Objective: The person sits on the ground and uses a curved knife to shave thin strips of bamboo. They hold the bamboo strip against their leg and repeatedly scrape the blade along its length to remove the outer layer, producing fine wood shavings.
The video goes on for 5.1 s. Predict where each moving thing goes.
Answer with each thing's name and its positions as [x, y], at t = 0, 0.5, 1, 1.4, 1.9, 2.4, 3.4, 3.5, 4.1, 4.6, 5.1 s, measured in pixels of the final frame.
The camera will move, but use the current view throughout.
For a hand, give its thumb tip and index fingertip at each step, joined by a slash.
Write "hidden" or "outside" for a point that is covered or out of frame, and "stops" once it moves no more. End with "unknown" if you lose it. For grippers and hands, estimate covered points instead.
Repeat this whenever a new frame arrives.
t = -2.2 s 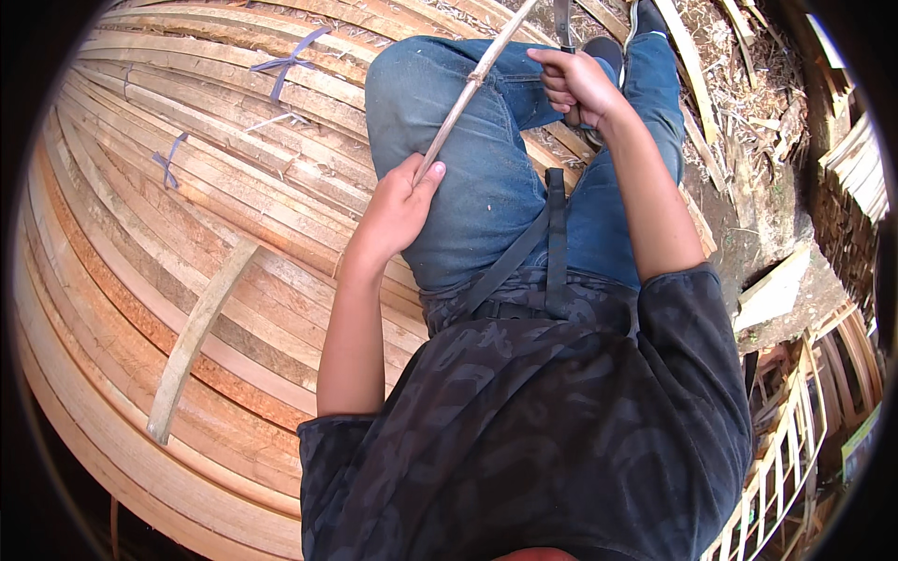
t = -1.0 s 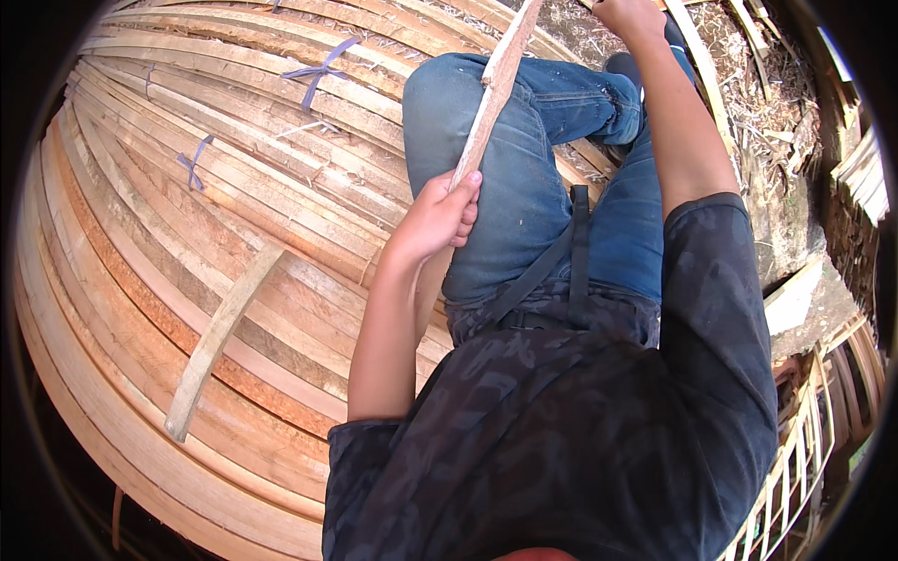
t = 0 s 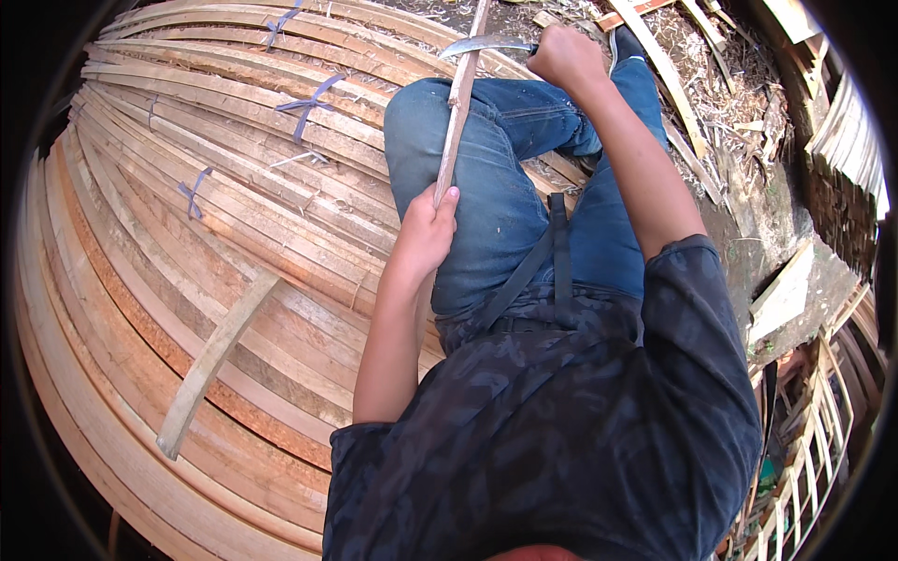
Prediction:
long wooden strip: [452, 143] [449, 141] [448, 144] [446, 162] [457, 166] [459, 157] [464, 164] [462, 164] [466, 154] [469, 161] [462, 158]
curved knife with black handle: [505, 43] [504, 13] [511, 20] [518, 98] [536, 68] [544, 16] [549, 76] [548, 73] [579, 32] [660, 12] [518, 102]
left hand: [455, 183]/[459, 202] [456, 182]/[457, 205] [447, 191]/[450, 212] [440, 211]/[426, 228] [443, 217]/[425, 225] [446, 214]/[430, 218] [447, 213]/[429, 216] [448, 211]/[430, 215] [456, 206]/[438, 209] [453, 211]/[432, 211] [448, 209]/[427, 211]
right hand: [545, 52]/[549, 48] [542, 24]/[551, 25] [496, 52]/[522, 63] [516, 122]/[532, 133] [580, 79]/[587, 79] [577, 33]/[588, 31] [593, 90]/[601, 86] [589, 86]/[595, 81] [593, 53]/[607, 51] [665, 26]/[676, 28] [558, 118]/[567, 119]

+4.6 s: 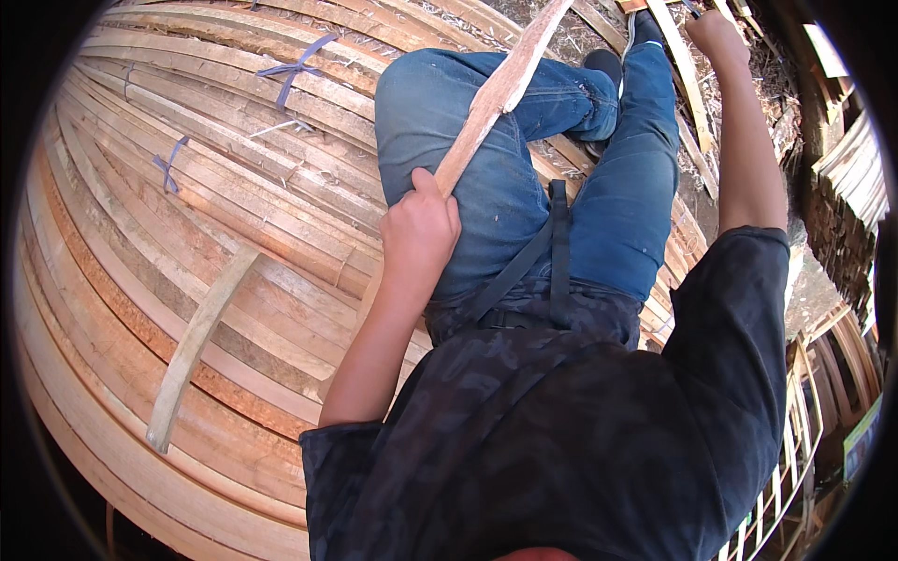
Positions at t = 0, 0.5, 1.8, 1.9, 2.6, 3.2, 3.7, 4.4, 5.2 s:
long wooden strip: [467, 142] [459, 139] [462, 138] [462, 139] [455, 131] [460, 132] [420, 132] [437, 150] [449, 139]
curved knife with black handle: [692, 8] [526, 81] [549, 92] [549, 90] [589, 27] [597, 25] [694, 37] [473, 93] [560, 10]
left hand: [446, 195]/[423, 195] [441, 193]/[418, 195] [446, 191]/[420, 194] [446, 191]/[421, 194] [445, 183]/[420, 187] [439, 187]/[420, 189] [422, 179]/[415, 190] [429, 198]/[432, 240] [451, 185]/[450, 227]
right hand: [694, 24]/[705, 27] [568, 104]/[578, 105] [587, 112]/[598, 106] [587, 111]/[596, 105] [600, 29]/[609, 36] [623, 37]/[632, 37] [671, 38]/[676, 56] [513, 112]/[527, 106] [561, 16]/[574, 16]

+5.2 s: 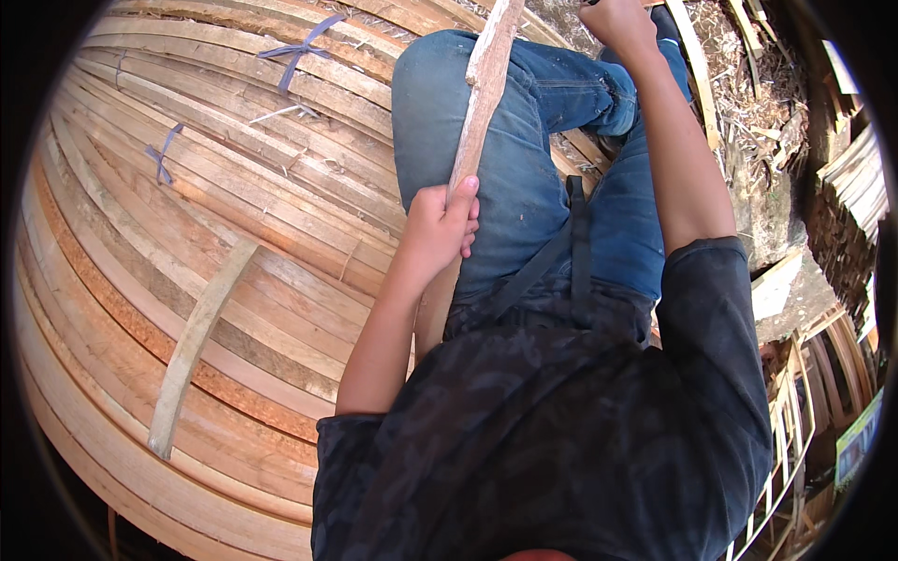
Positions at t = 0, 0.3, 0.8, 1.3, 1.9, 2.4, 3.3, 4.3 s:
long wooden strip: [474, 129] [475, 130] [481, 125] [476, 121] [484, 119] [485, 128] [489, 126] [472, 155]
curved knife with black handle: [591, 3] [527, 6] [529, 31] [669, 15] [637, 16] [602, 19] hidden [542, 68]
left hand: [474, 178]/[471, 222] [472, 180]/[467, 223] [476, 171]/[470, 217] [474, 169]/[468, 215] [483, 165]/[475, 210] [485, 176]/[472, 215] [488, 177]/[477, 217] [455, 209]/[440, 230]
right hand: [592, 9]/[603, 10] [554, 25]/[567, 22] [559, 54]/[575, 53] [666, 34]/[683, 48] [592, 20]/[605, 24] [591, 25]/[597, 32] [631, 3]/[645, 5] [578, 92]/[588, 90]

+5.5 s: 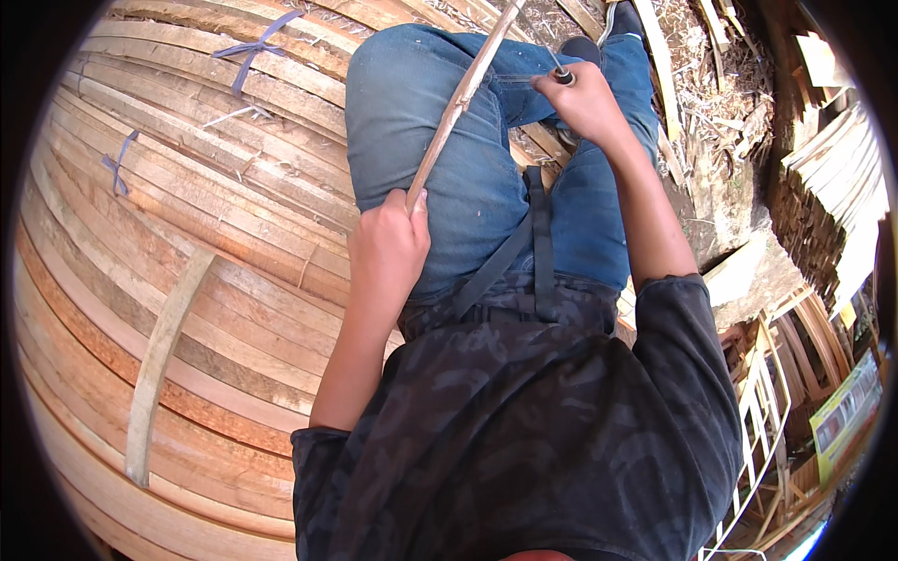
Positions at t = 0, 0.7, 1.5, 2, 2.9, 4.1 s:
curved knife with black handle: [554, 60] [506, 56] [478, 37] [472, 51] [498, 48] [585, 31]
left hand: [421, 195]/[405, 216] [424, 188]/[408, 213] [419, 176]/[401, 220] [421, 175]/[406, 217] [428, 182]/[409, 208] [434, 177]/[411, 199]
right hand: [535, 83]/[550, 96] [547, 77]/[557, 73] [486, 71]/[497, 76] [516, 76]/[533, 73] [519, 86]/[532, 87] [584, 46]/[600, 46]

